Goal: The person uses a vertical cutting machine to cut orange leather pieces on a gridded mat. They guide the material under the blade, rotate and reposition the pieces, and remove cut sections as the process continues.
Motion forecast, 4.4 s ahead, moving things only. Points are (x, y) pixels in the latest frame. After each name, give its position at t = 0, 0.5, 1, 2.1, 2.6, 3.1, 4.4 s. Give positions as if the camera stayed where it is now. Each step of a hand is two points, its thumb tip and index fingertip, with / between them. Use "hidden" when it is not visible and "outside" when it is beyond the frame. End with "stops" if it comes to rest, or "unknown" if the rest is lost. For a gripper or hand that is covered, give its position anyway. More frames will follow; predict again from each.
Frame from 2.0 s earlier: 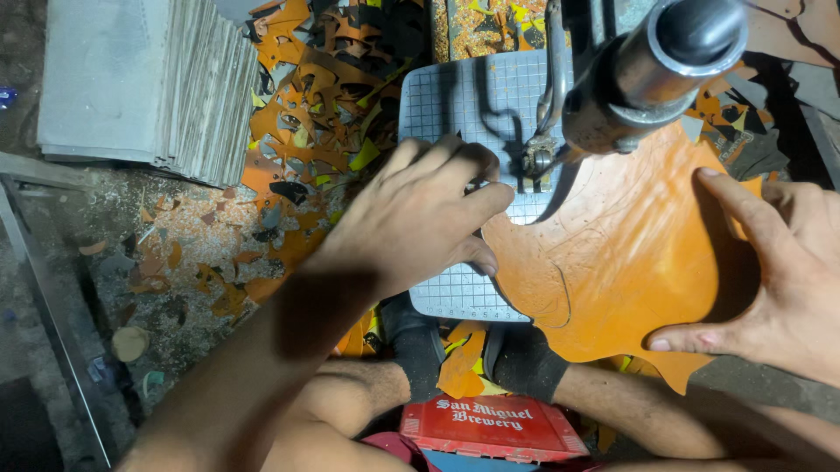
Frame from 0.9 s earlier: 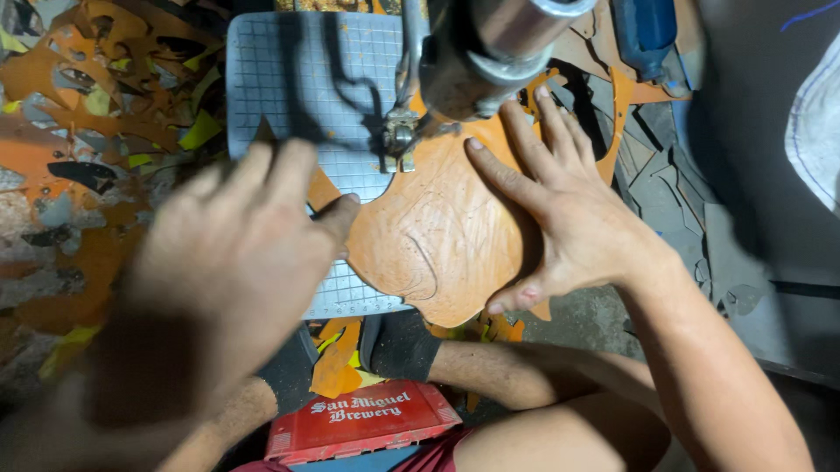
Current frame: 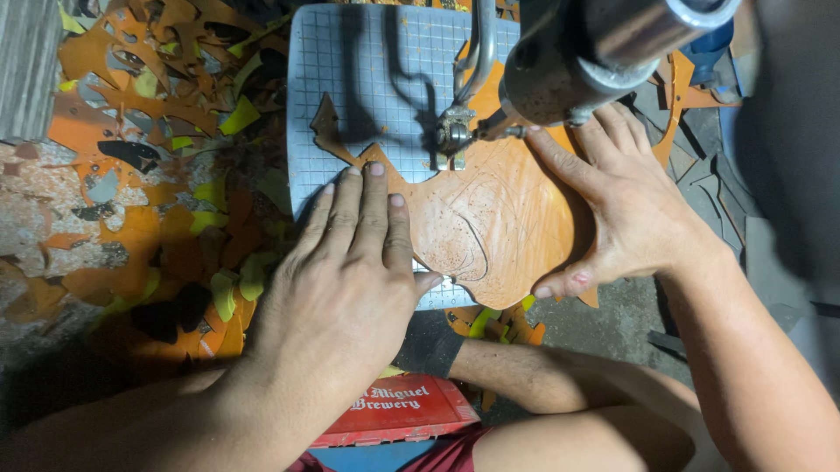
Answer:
large orange leather sheet: (499, 210) (498, 211) (473, 216) (485, 211) (470, 212) (460, 245) (397, 190)
left hand: (437, 278)/(387, 193) (446, 304)/(377, 200) (443, 293)/(376, 183) (367, 246)/(367, 183) (357, 244)/(378, 178) (328, 206)/(380, 155) (439, 338)/(411, 209)
right hand: (546, 297)/(533, 133) (534, 293)/(537, 130) (472, 321)/(546, 161) (409, 294)/(525, 190) (392, 280)/(514, 195) (546, 260)/(526, 194) (526, 262)/(508, 218)

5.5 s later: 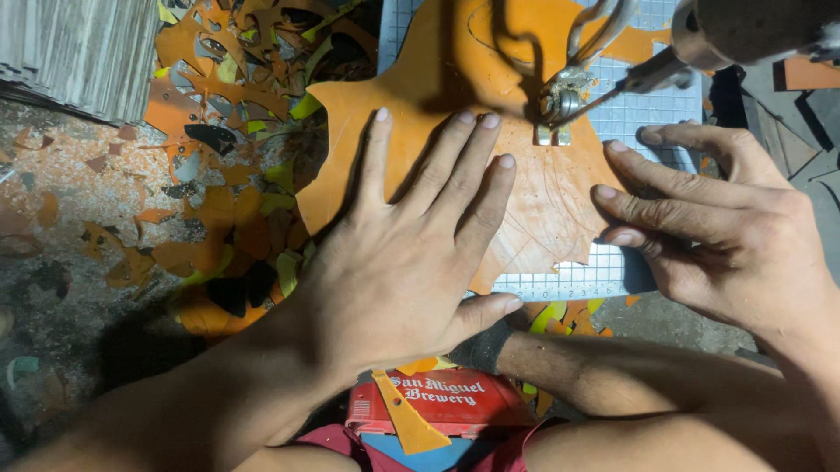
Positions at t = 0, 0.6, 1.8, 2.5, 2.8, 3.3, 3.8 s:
large orange leather sheet: (472, 144) (475, 123) (500, 91) (491, 74) (504, 60) (522, 35) (514, 13)
left hand: (514, 309)/(496, 159) (503, 277)/(501, 125) (505, 249)/(513, 89) (493, 233)/(507, 73) (487, 223)/(507, 43) (474, 197)/(497, 5) (462, 131)/(489, 77)
right hand: (612, 245)/(603, 189) (625, 229)/(606, 169) (612, 213)/(610, 156) (607, 202)/(606, 141) (606, 197)/(608, 136) (598, 188)/(611, 128) (617, 205)/(614, 145)

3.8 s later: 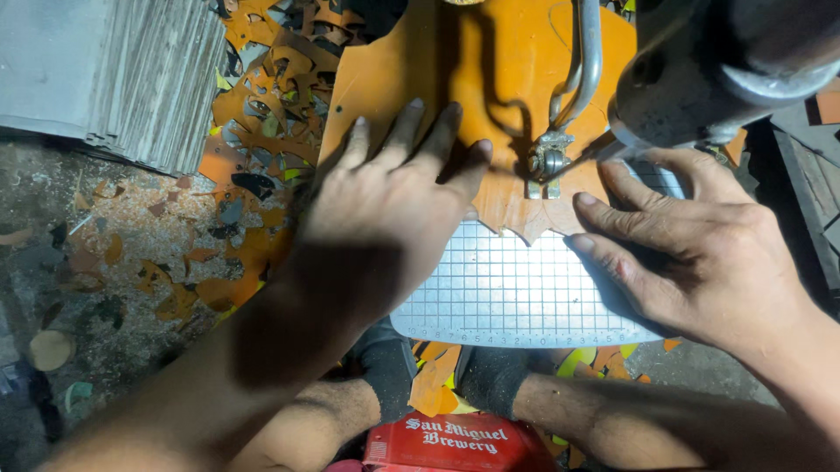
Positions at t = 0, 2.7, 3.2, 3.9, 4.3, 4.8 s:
large orange leather sheet: (492, 98) (569, 105) (586, 120) (635, 153) (626, 152) (620, 147)
left hand: (450, 195)/(475, 148) (479, 112)/(484, 89) (478, 175)/(507, 155) (479, 257)/(504, 203) (466, 237)/(502, 194) (475, 230)/(502, 182)
right hand: (598, 256)/(590, 202) (620, 230)/(608, 153) (585, 235)/(609, 170) (558, 237)/(607, 164) (555, 231)/(602, 160) (557, 219)/(609, 159)

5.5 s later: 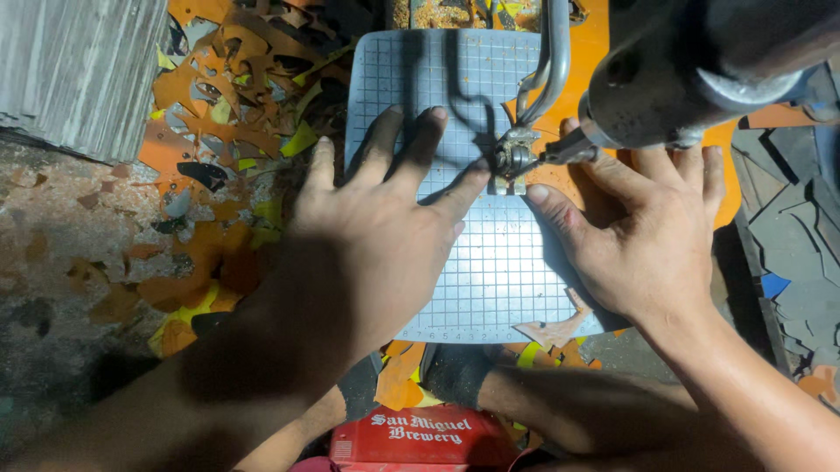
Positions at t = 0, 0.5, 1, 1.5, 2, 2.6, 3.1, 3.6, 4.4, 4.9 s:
large orange leather sheet: (597, 105) (588, 72) (586, 64) (660, 124) (499, 99) (434, 135) (403, 150) (415, 151) (384, 166) (363, 181)
left hand: (443, 219)/(478, 170) (443, 179)/(480, 118) (466, 140)/(465, 128) (449, 136)/(477, 133) (431, 199)/(412, 172) (392, 255)/(408, 218) (409, 284)/(418, 251) (403, 239)/(425, 212) (447, 274)/(434, 238) (470, 291)/(448, 253)
right hand: (529, 201)/(574, 153) (540, 170)/(565, 90) (721, 173)/(718, 140) (666, 227)/(673, 214) (646, 155)/(658, 112) (554, 229)/(563, 204) (568, 219)/(573, 187) (563, 219)/(573, 192) (576, 190)/(584, 171) (580, 187)/(582, 164)

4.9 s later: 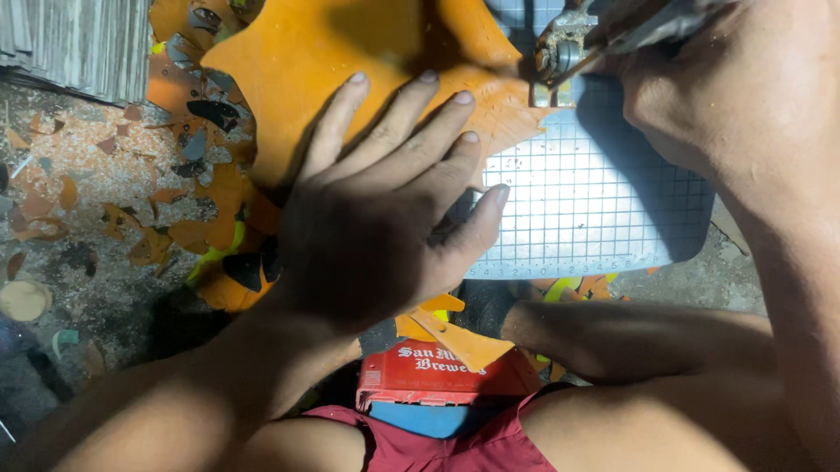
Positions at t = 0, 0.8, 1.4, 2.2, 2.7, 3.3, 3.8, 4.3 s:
large orange leather sheet: (367, 79) (366, 114) (366, 116) (499, 250) (511, 269) (518, 244) (518, 235) (522, 236)
left hand: (490, 196)/(465, 155) (570, 216)/(505, 159) (566, 200)/(506, 150) (461, 306)/(456, 208) (461, 338)/(470, 240) (453, 297)/(473, 211) (451, 278)/(472, 199) (464, 280)/(475, 205)
right hand: (620, 79)/(625, 47) (614, 69)/(614, 39) (613, 71)/(614, 42) (535, 254)/(552, 166) (549, 259)/(564, 174) (554, 237)/(574, 163) (555, 226)/(576, 153) (566, 210)/(582, 143)

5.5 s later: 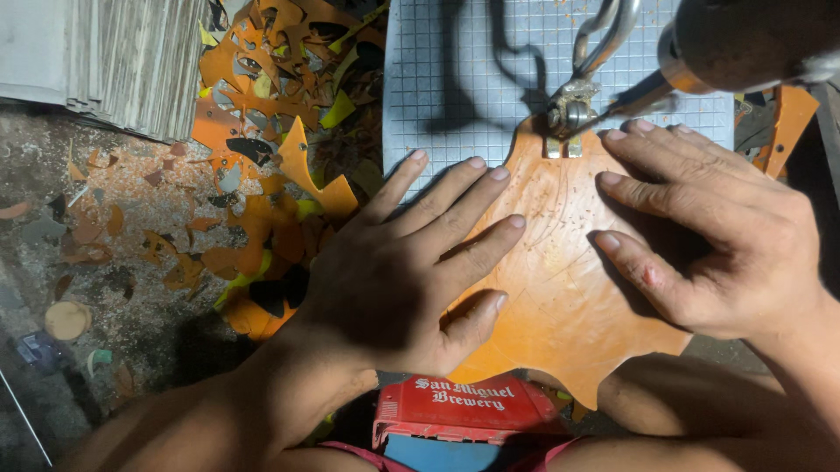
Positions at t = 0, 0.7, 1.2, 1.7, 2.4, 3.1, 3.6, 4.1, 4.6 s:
large orange leather sheet: (558, 262) (570, 245) (575, 224) (588, 203) (580, 185) (586, 179) (581, 159) (597, 144) (569, 127)
left hand: (494, 299)/(509, 224) (504, 271)/(519, 194) (515, 253)/(519, 173) (542, 237)/(507, 141) (581, 212)/(524, 120) (548, 217)/(508, 120) (572, 195)/(501, 115) (515, 169)/(512, 159) (518, 183)/(520, 133)
right hand: (603, 229)/(615, 178) (607, 186)/(627, 142) (614, 149)/(620, 88) (638, 105)/(620, 54) (645, 129)/(665, 94) (645, 114)/(644, 79) (633, 64)/(626, 50) unknown

